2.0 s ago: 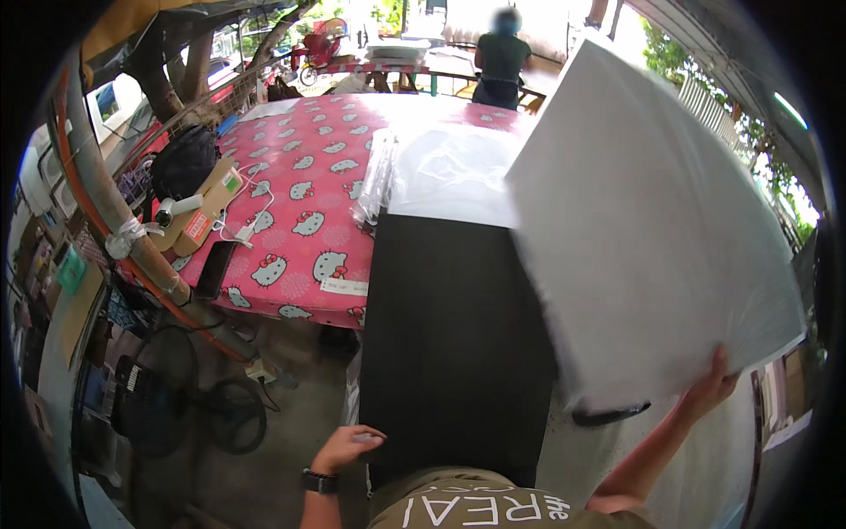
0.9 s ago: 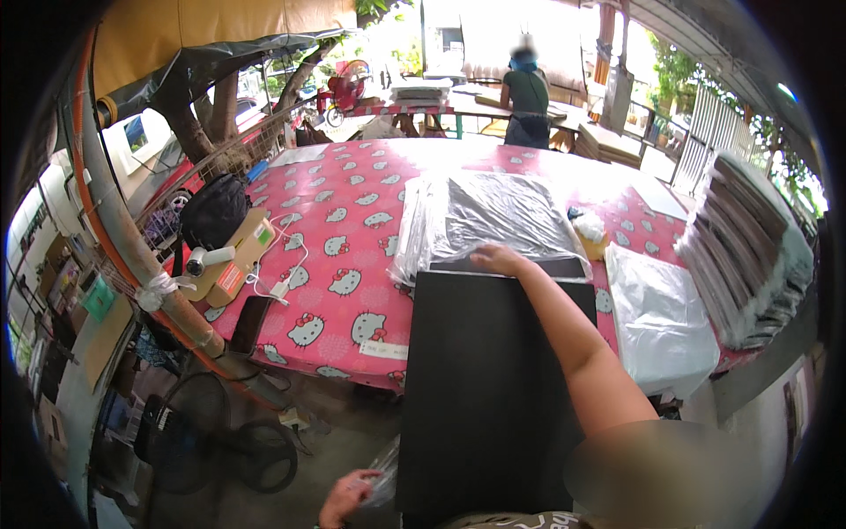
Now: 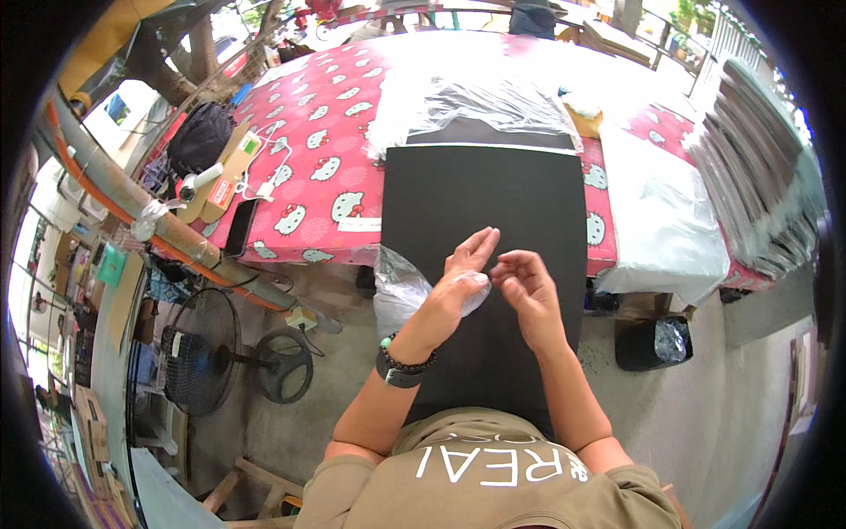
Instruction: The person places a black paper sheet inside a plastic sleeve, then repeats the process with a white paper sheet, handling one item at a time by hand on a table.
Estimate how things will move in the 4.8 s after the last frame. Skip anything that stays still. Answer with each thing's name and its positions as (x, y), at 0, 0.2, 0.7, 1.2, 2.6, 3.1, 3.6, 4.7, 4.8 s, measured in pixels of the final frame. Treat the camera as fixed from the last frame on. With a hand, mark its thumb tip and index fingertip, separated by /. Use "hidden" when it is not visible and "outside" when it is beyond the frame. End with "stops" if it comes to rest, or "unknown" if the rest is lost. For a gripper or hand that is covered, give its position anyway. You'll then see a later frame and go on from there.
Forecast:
clear plastic sleeve: (410, 291) (398, 294) (423, 288) (415, 321) (447, 312) (443, 313) (490, 179) (478, 146) (480, 153)
left hand: (479, 281)/(495, 238) (476, 276)/(483, 258) (404, 286)/(416, 285) (456, 302)/(463, 298) (279, 238)/(295, 222) (282, 255)/(305, 233) (378, 167)/(375, 144) (369, 178)/(375, 179) (360, 200)/(362, 196)
right hand: (506, 276)/(504, 268) (487, 274)/(484, 280) (519, 219)/(507, 232) (482, 305)/(488, 297) (582, 344)/(567, 354) (629, 369)/(594, 359) (586, 168)/(581, 156) (604, 176)/(594, 168) (594, 197)/(585, 192)

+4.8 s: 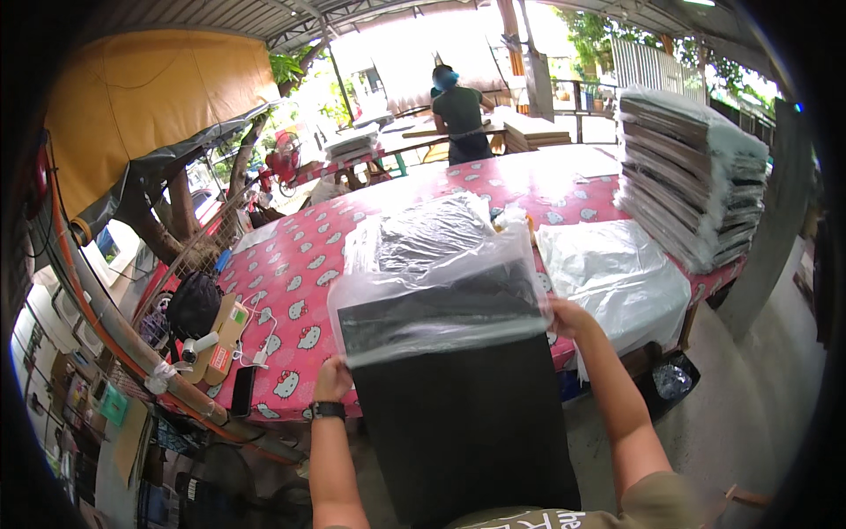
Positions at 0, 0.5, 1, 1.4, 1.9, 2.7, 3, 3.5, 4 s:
black paper sheet with white back: (456, 390) (466, 390) (470, 401) (473, 399) (468, 391) (510, 148) (424, 252) (433, 252) (432, 255)
clear plastic sleeve: (439, 302) (463, 384) (469, 397) (473, 399) (467, 391) (519, 143) (429, 250) stops
left hand: (351, 359)/(352, 356) (380, 478)/(384, 477) (399, 506)/(393, 499) (394, 486)/(391, 491) (397, 506)/(407, 512) (491, 492)/(498, 486) (478, 483)/(483, 477) (471, 480)/(475, 473) (473, 489)/(477, 480)
right hand: (544, 305)/(536, 303) (580, 442)/(574, 442) (580, 493)/(580, 494) (580, 497)/(581, 497) (600, 460)/(592, 459) (565, 195)/(571, 176) (441, 204)/(422, 204) (438, 287)/(435, 284) (590, 319)/(589, 314)

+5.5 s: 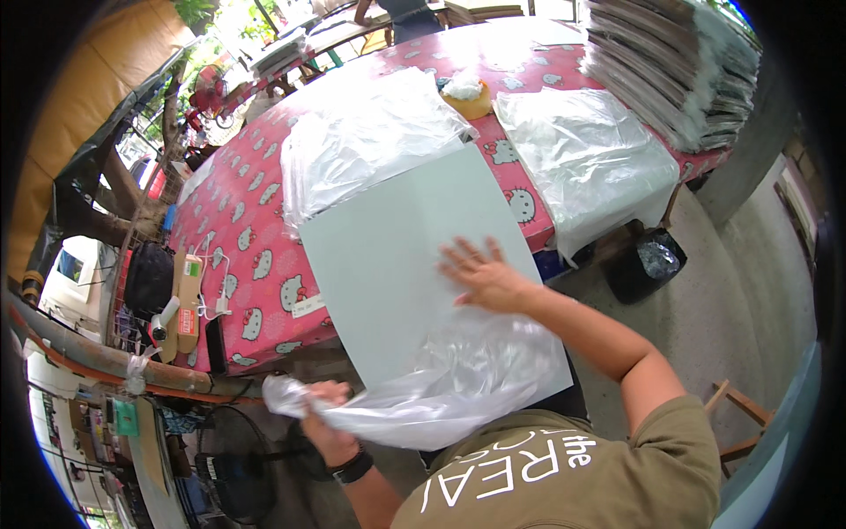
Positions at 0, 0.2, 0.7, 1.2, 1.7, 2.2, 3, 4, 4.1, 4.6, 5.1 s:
clear plastic sleeve: (436, 390) (423, 404) (445, 346) (188, 395) (294, 376) (309, 375) (321, 366) (425, 328) (448, 331) (490, 358) (410, 399)
left hand: (311, 402)/(328, 400) (289, 414)/(295, 404) (391, 324)/(382, 310) (175, 527)/outside (367, 380)/(364, 361) (378, 353)/(376, 338) (381, 333)/(381, 323) (312, 401)/(325, 401) (293, 442)/(302, 441) (268, 404)/(262, 372) (264, 388)/(288, 358)
right hand: (468, 289)/(453, 250) (541, 203)/(567, 178) (415, 304)/(414, 292) (523, 195)/(520, 187) (390, 371)/(373, 341) (402, 340)/(399, 333) (411, 310)/(424, 321) (536, 232)/(526, 239) (579, 202)/(569, 208) (490, 280)/(477, 284) (580, 390)/(566, 393)

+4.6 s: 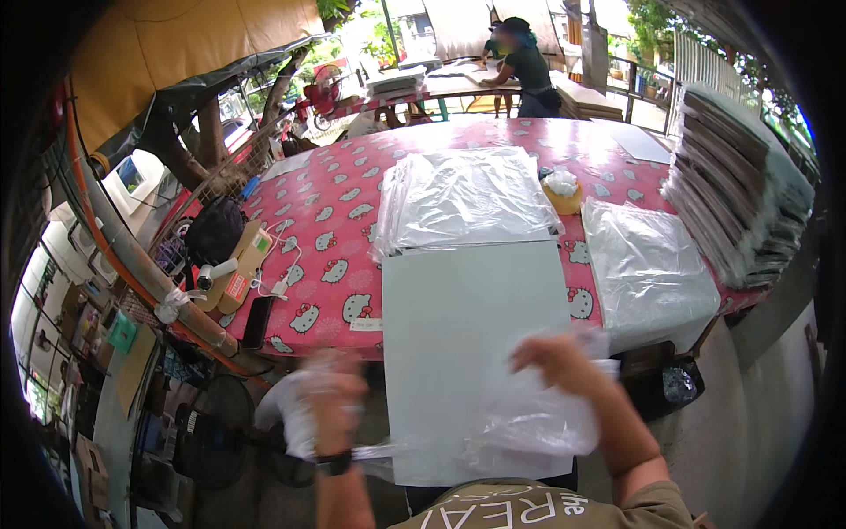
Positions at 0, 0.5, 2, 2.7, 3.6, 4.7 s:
clear plastic sleeve: (535, 417) (457, 429) (482, 288) (473, 273) (479, 248) (494, 279)
left hand: (323, 387)/(326, 358) (315, 373)/(351, 357) (377, 260)/(377, 252) (341, 260)/(357, 252) (375, 310)/(374, 315) (356, 364)/(369, 364)
right hand: (552, 355)/(541, 355) (596, 462)/(584, 462) (580, 225)/(577, 228) (599, 225)/(576, 219) (580, 280)/(584, 271) (582, 316)/(581, 314)

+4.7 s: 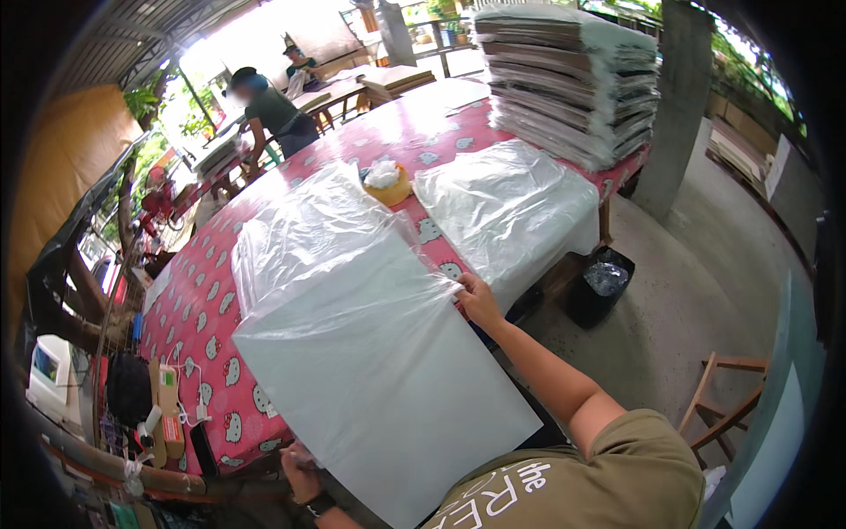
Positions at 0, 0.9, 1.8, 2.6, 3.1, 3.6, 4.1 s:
white paper sheet with black back: (383, 370) (382, 368) (406, 374) (413, 376) (418, 379) (416, 380) (405, 388)
clear plastic sleeve: (350, 311) (361, 341) (397, 363) (402, 357) (418, 380) (414, 375) (404, 388)
left hand: (289, 450)/(300, 443) (311, 439)/(304, 435) (375, 498)/(367, 498) (346, 465)/(339, 465) (393, 511)/(381, 505) (361, 487)/(347, 486) (397, 526)/(397, 527)
right hand: (453, 292)/(451, 290) (473, 324)/(478, 324) (539, 371)/(538, 366) (536, 359)/(543, 359) (555, 405)/(557, 391) (554, 388)/(556, 379) (557, 422)/(559, 423)

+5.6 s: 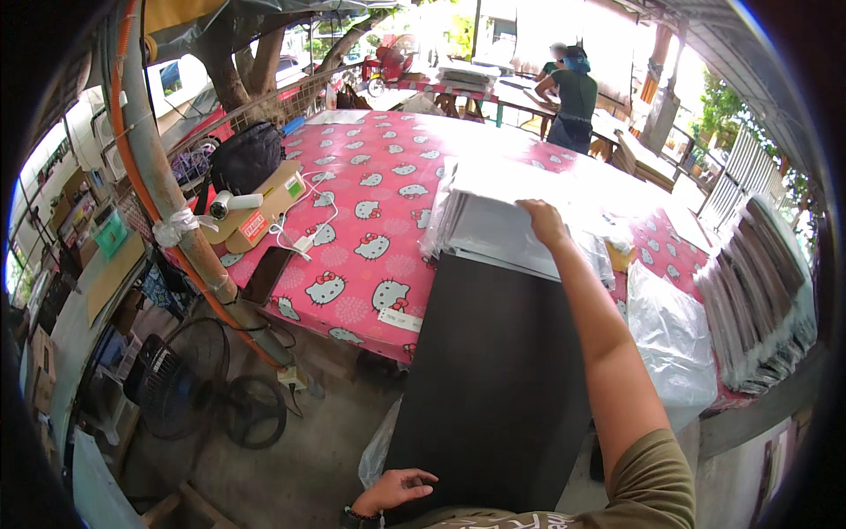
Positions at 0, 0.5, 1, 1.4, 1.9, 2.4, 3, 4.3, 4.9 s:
clear plastic sleeve: (378, 450) (343, 434) (475, 428) (489, 427) (499, 438) (473, 436) (494, 433) (591, 461) (533, 356)
left hand: (430, 488)/(434, 480) (260, 418)/(263, 407) (510, 432)/(514, 398) (541, 441)/(535, 407) (518, 446)/(521, 403) (476, 406)/(462, 424) (432, 473)/(411, 469) (368, 375)/(377, 390) (409, 291)/(413, 258)
right hand: (535, 213)/(519, 203) (502, 295)/(497, 283) (503, 459)/(500, 433) (537, 436)/(531, 432) (524, 436)/(518, 427) (505, 425)/(501, 422) (581, 377)/(565, 387) (695, 406)/(691, 387) (641, 349)/(634, 334)

